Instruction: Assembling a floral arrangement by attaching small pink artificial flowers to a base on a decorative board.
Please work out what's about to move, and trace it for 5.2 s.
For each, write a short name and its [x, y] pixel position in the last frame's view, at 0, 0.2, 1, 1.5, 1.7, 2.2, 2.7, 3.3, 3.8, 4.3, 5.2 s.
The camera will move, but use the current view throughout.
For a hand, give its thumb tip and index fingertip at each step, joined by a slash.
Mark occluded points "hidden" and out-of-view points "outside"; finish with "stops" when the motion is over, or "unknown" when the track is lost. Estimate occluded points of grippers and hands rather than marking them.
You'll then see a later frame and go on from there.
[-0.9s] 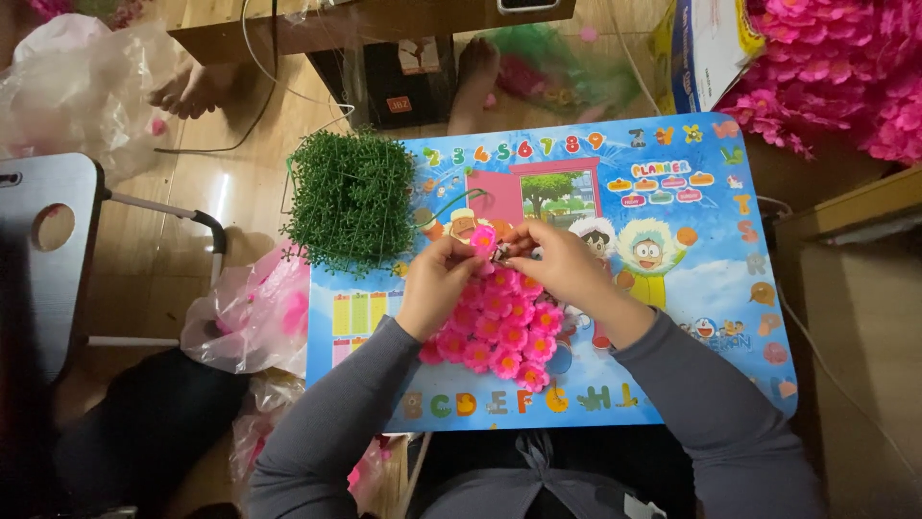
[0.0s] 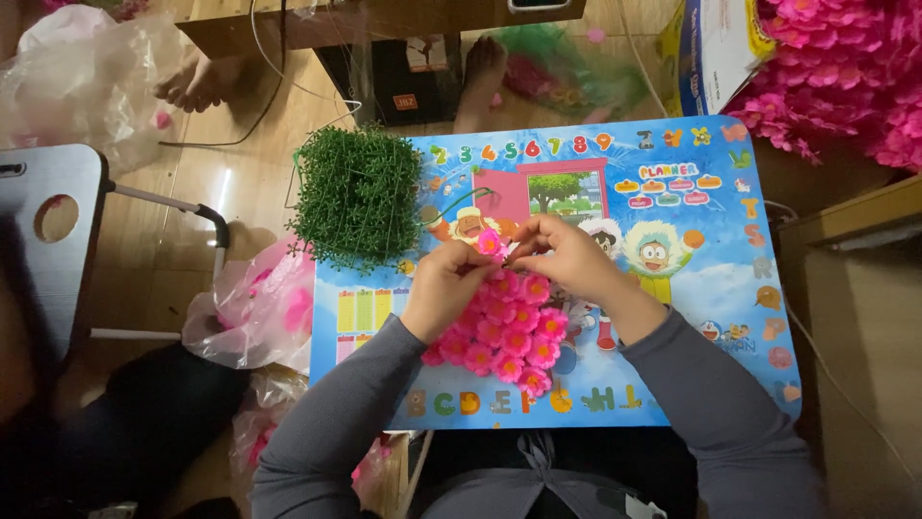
small pink artificial flower: [488, 244] [493, 251] [498, 251] [499, 251] [499, 255] [496, 253] [485, 241] [507, 269] [503, 254] [504, 258] [500, 264]
right hand: [516, 268]/[512, 241] [512, 275]/[521, 251] [518, 277]/[527, 254] [516, 271]/[515, 266] [513, 273]/[515, 272] [514, 272]/[512, 271] [552, 263]/[548, 248] [524, 281]/[524, 258] [524, 279]/[516, 265] [528, 278]/[521, 265] [513, 280]/[503, 262]

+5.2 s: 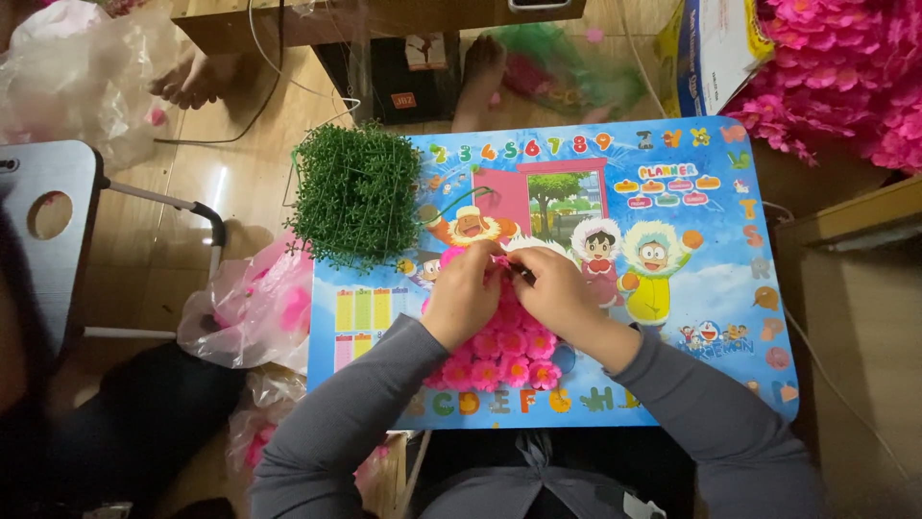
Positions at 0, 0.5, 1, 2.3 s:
pink artificial blossom: [423, 352] [423, 352] [423, 352] [429, 264]
left hand: [497, 272]/[499, 252] [496, 265]/[500, 232] [441, 258]/[433, 257] [426, 224]/[424, 211]
right hand: [514, 279]/[504, 260] [520, 273]/[512, 254] [497, 276]/[503, 245] [454, 235]/[456, 213]

